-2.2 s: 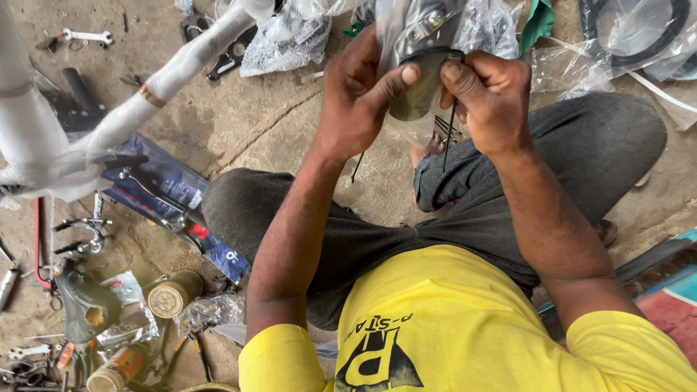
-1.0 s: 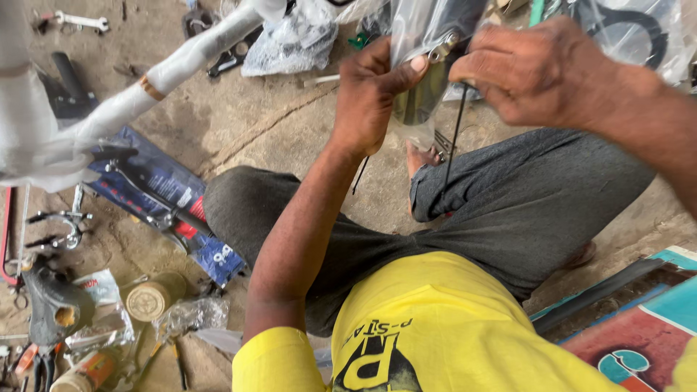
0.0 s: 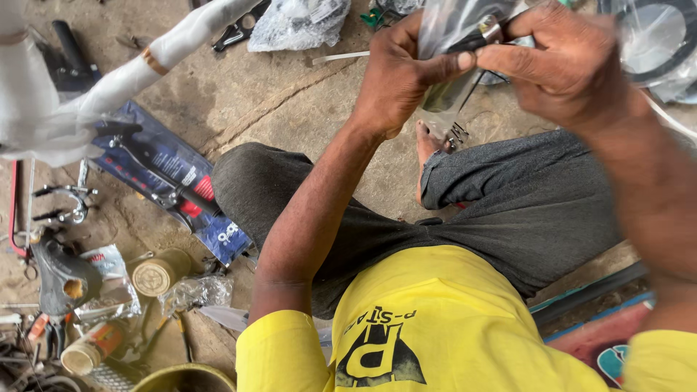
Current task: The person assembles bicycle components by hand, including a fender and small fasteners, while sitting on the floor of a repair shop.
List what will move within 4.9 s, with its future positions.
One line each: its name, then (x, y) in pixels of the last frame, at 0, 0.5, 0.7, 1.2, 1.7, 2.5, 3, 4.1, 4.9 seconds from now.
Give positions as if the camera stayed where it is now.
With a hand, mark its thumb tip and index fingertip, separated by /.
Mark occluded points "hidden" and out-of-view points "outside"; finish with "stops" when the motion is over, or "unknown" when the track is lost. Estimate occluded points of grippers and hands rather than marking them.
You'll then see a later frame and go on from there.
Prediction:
plastic-wrapped bicycle fender: (455, 38) (485, 46) (506, 55) (542, 70) (528, 57) (511, 51) (534, 55) (537, 75) (545, 50)
black wire fender stay: (468, 96) (517, 63) (553, 73) (572, 111) (563, 108) (568, 84) (598, 66) (583, 81) (602, 64)
left hand: (468, 64)/(460, 37) (483, 75)/(489, 57) (504, 89)/(506, 74) (533, 112)/(534, 96) (530, 91)/(522, 78) (523, 82)/(513, 69) (540, 89)/(540, 78) (547, 96)/(546, 91) (547, 86)/(553, 80)
right hand: (493, 55)/(466, 57) (510, 64)/(522, 53) (523, 81)/(529, 77) (559, 169)/(557, 152) (586, 115)/(578, 112) (590, 76)/(594, 63) (574, 86)/(571, 83) (583, 91)/(587, 94) (573, 76)/(582, 79)

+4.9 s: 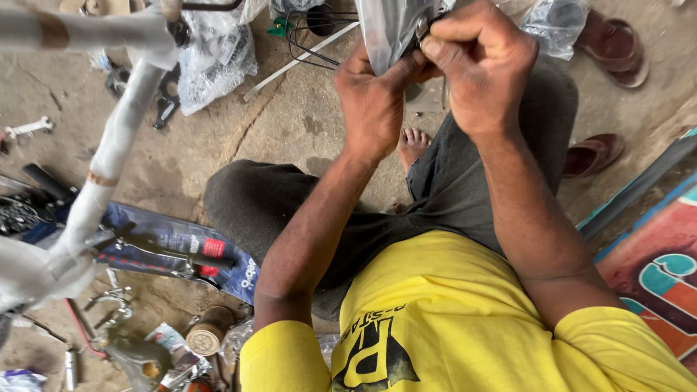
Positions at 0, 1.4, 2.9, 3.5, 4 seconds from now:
plastic-wrapped bicycle fender: (392, 27) (424, 24) (428, 31) (394, 26) (355, 49)
black wire fender stay: (444, 15) (472, 10) (478, 16) hidden hidden
left hand: (415, 56)/(417, 48) (438, 55)/(439, 36) (446, 54)/(446, 40) (423, 57)/(421, 43) (341, 69)/(382, 52)
right hand: (427, 39)/(436, 38) (455, 32)/(462, 25) (460, 32)/(476, 36) (439, 37)/(450, 29) (472, 101)/(477, 104)

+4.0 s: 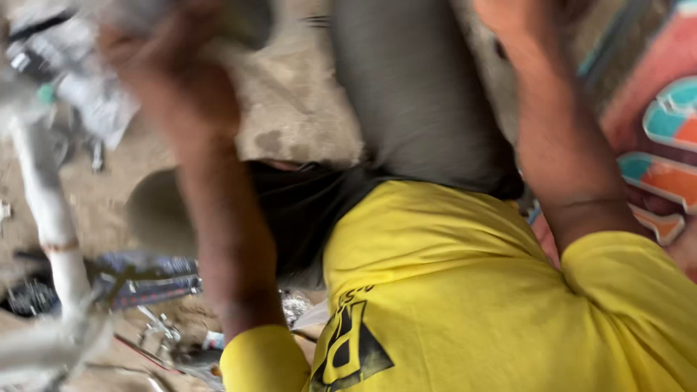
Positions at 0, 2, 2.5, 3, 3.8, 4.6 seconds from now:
plastic-wrapped bicycle fender: (207, 16) outside outside outside outside outside
left hand: (206, 46)/(237, 8) outside outside outside outside (265, 3)/outside

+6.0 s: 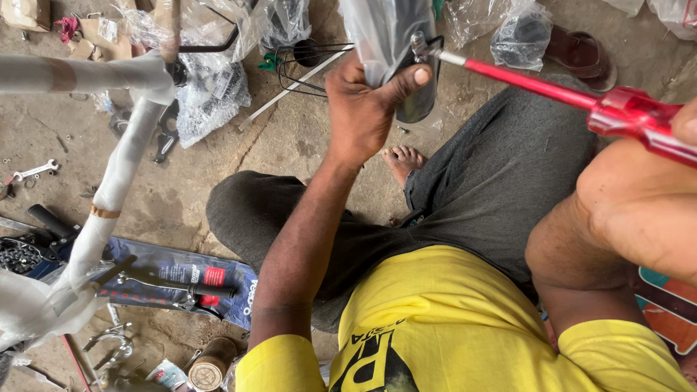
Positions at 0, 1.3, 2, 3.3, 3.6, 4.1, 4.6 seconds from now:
plastic-wrapped bicycle fender: (392, 46) (419, 41) (409, 41) (407, 38) (381, 23) (387, 20) (401, 36)
black wire fender stay: (440, 48) (461, 43) (449, 39) (448, 40) hidden hidden hidden
red-handled screwdriver: (604, 109) (619, 117) (604, 123) (603, 126) (556, 125) (536, 122) (584, 75)
left hand: (421, 79)/(412, 71) (448, 75)/(437, 64) (438, 72)/(426, 61) (435, 62)/(423, 54) (411, 50)/(402, 51) (404, 38)/(397, 18) (422, 38)/(414, 31)
right hand: (685, 152)/(679, 151) (680, 161)/(676, 150) (657, 175)/outside (585, 147)/(621, 158) (601, 136)/(645, 135) (559, 150)/(568, 127) (593, 114)/(618, 93)

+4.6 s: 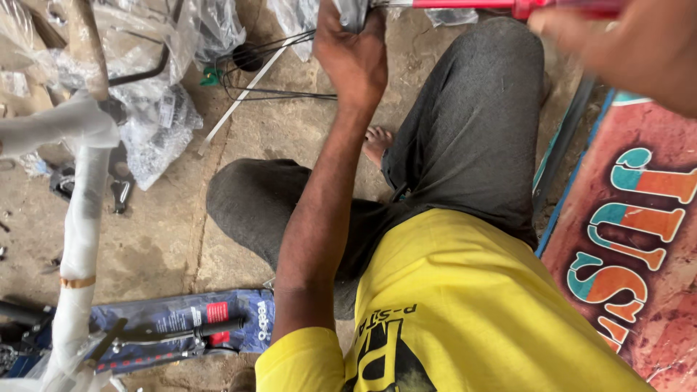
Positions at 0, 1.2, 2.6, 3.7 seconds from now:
plastic-wrapped bicycle fender: (353, 13) (361, 17) (361, 1) outside
black wire fender stay: hidden hidden outside (394, 12)
red-handled screwdriver: (525, 5) (537, 25) (534, 33) (527, 7)
left hand: (373, 10)/(364, 5) (387, 17)/(378, 14) (393, 5)/outside (378, 1)/outside
right hand: (543, 38)/(559, 12) (551, 50)/(570, 40) (562, 65)/(570, 23) (555, 14)/outside

